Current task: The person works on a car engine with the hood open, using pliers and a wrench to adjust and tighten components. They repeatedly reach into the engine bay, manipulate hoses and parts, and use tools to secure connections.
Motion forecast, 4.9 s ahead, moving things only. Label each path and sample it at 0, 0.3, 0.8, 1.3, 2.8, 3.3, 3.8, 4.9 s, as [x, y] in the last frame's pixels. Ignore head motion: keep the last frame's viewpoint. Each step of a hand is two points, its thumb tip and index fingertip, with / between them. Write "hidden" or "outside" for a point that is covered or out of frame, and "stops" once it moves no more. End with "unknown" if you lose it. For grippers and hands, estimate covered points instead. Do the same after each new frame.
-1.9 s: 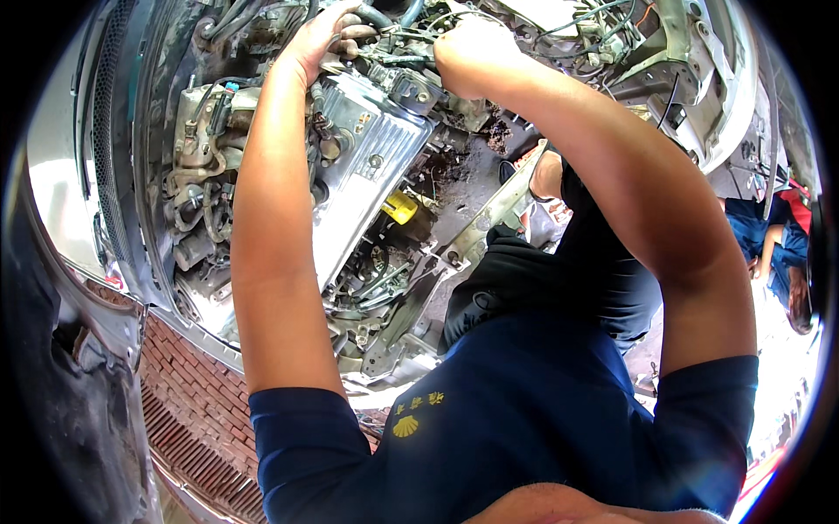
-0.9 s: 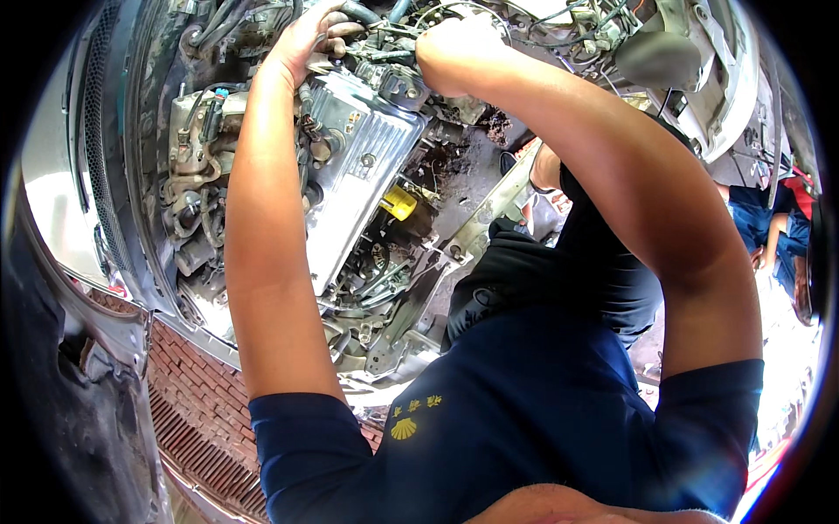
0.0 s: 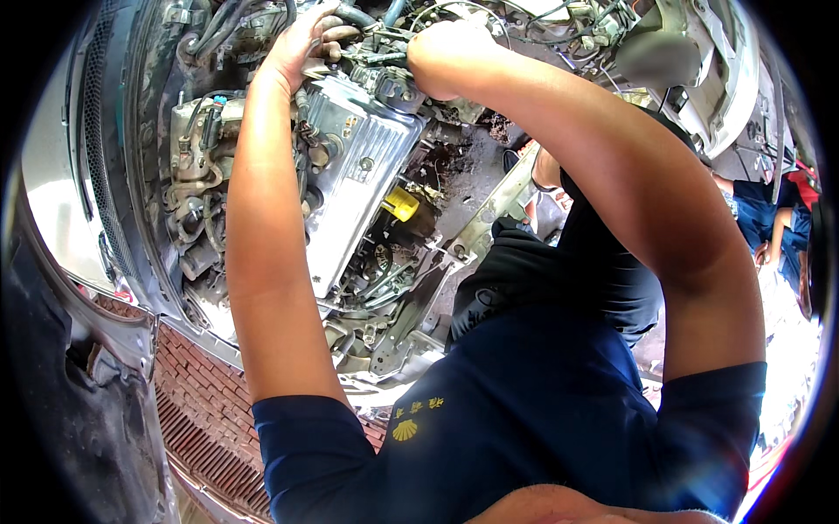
blue-handled pliers: [399, 37] [398, 35] [395, 33] [391, 34] [408, 37] [400, 34] [400, 33] [428, 32]
right hand: [450, 76]/[446, 72] [447, 76]/[440, 69] [440, 75]/[436, 68] [438, 73]/[435, 66] [456, 72]/[456, 68] [434, 75]/[446, 61] [436, 77]/[444, 66] [466, 56]/[472, 52]

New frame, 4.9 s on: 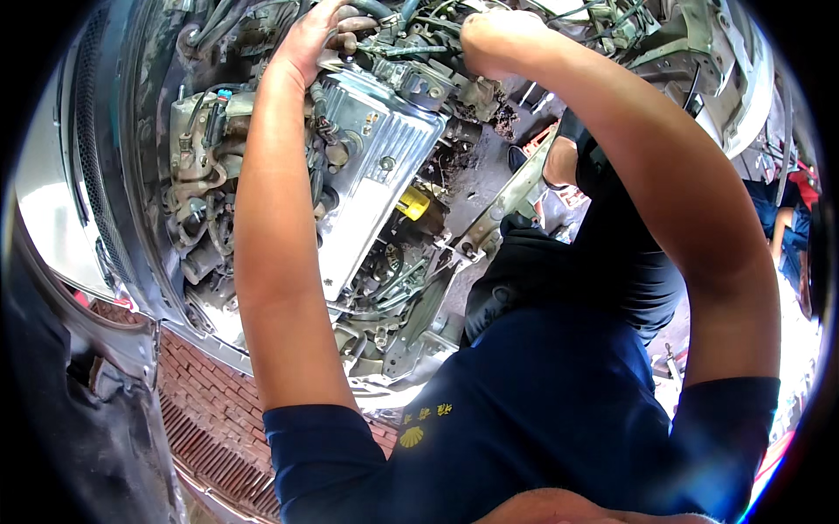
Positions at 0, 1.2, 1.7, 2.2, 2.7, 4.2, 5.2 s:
blue-handled pliers: [448, 25] hidden hidden [563, 10] outside stops
left hand: outside/[376, 1] outside/[361, 13] [336, 0]/[346, 18] outside/[344, 16] outside/[322, 13] [346, 1]/[367, 17] outside/[372, 5]
right hand: [488, 52]/[492, 47] outside [505, 20]/outside outside [361, 15]/outside [474, 34]/[467, 29] [379, 32]/[409, 22]

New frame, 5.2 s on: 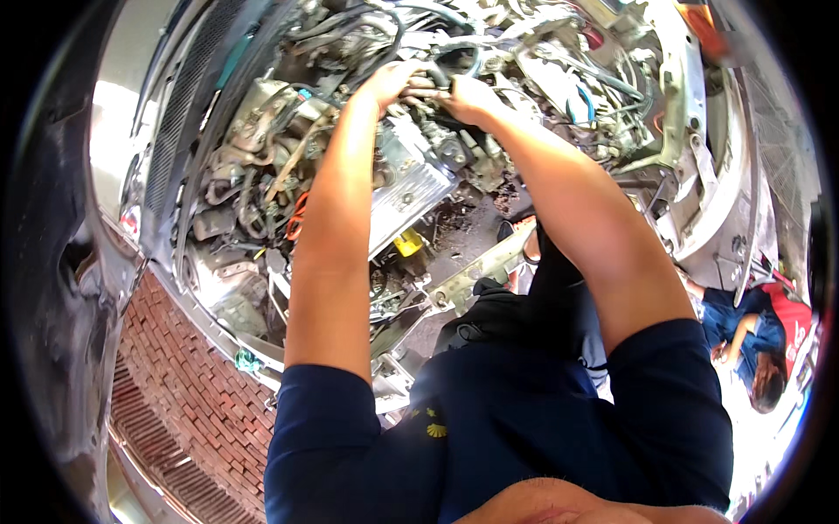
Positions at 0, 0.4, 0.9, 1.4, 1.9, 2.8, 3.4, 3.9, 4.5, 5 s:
blue-handled pliers: [583, 100] [583, 100] hidden hidden hidden [519, 99] [491, 93] [481, 104] [469, 103] [472, 102]
left hand: [423, 60]/[434, 72] [429, 59]/[438, 71] [416, 60]/[419, 72] [399, 58]/[405, 69] [416, 60]/[420, 72] [425, 64]/[430, 77] stops
right hand: [432, 96]/[455, 94] [439, 90]/[458, 91] [547, 79]/[547, 69] [546, 82]/[560, 74] [555, 102]/[567, 89] [518, 112]/[519, 98] [502, 104]/[500, 97] [507, 116]/[506, 116] [502, 108]/[498, 105] [508, 109]/[500, 106]

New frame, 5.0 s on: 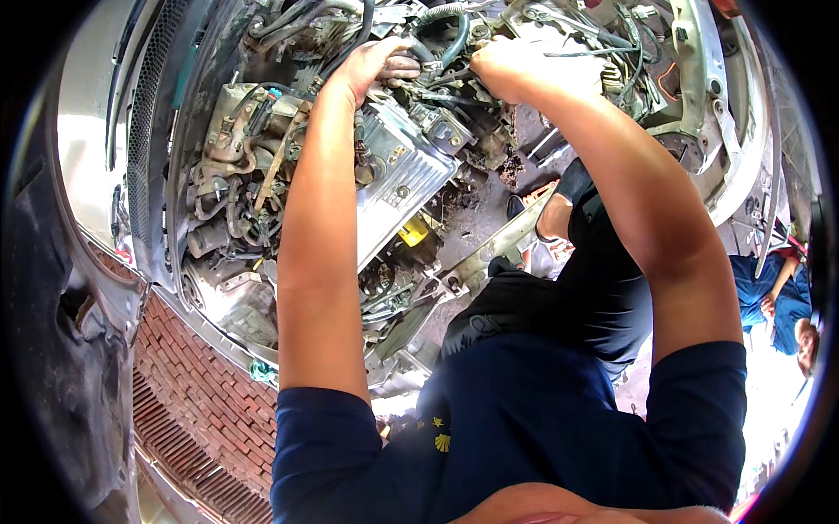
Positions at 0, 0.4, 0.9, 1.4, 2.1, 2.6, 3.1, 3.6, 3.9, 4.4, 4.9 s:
blue-handled pliers: [461, 75] [464, 77] [462, 81] [462, 74] [458, 84] [464, 91] [471, 96] [458, 93] [462, 95] [574, 110] [584, 90]
right hand: [503, 79]/[494, 76] [494, 82]/[494, 80] [495, 92]/[491, 88] [492, 77]/[490, 75] [493, 97]/[494, 95] [501, 116]/[498, 112] [500, 121]/[501, 116] [472, 115]/[480, 117] [475, 118]/[484, 119] [571, 117]/[590, 127] [568, 73]/[574, 69]

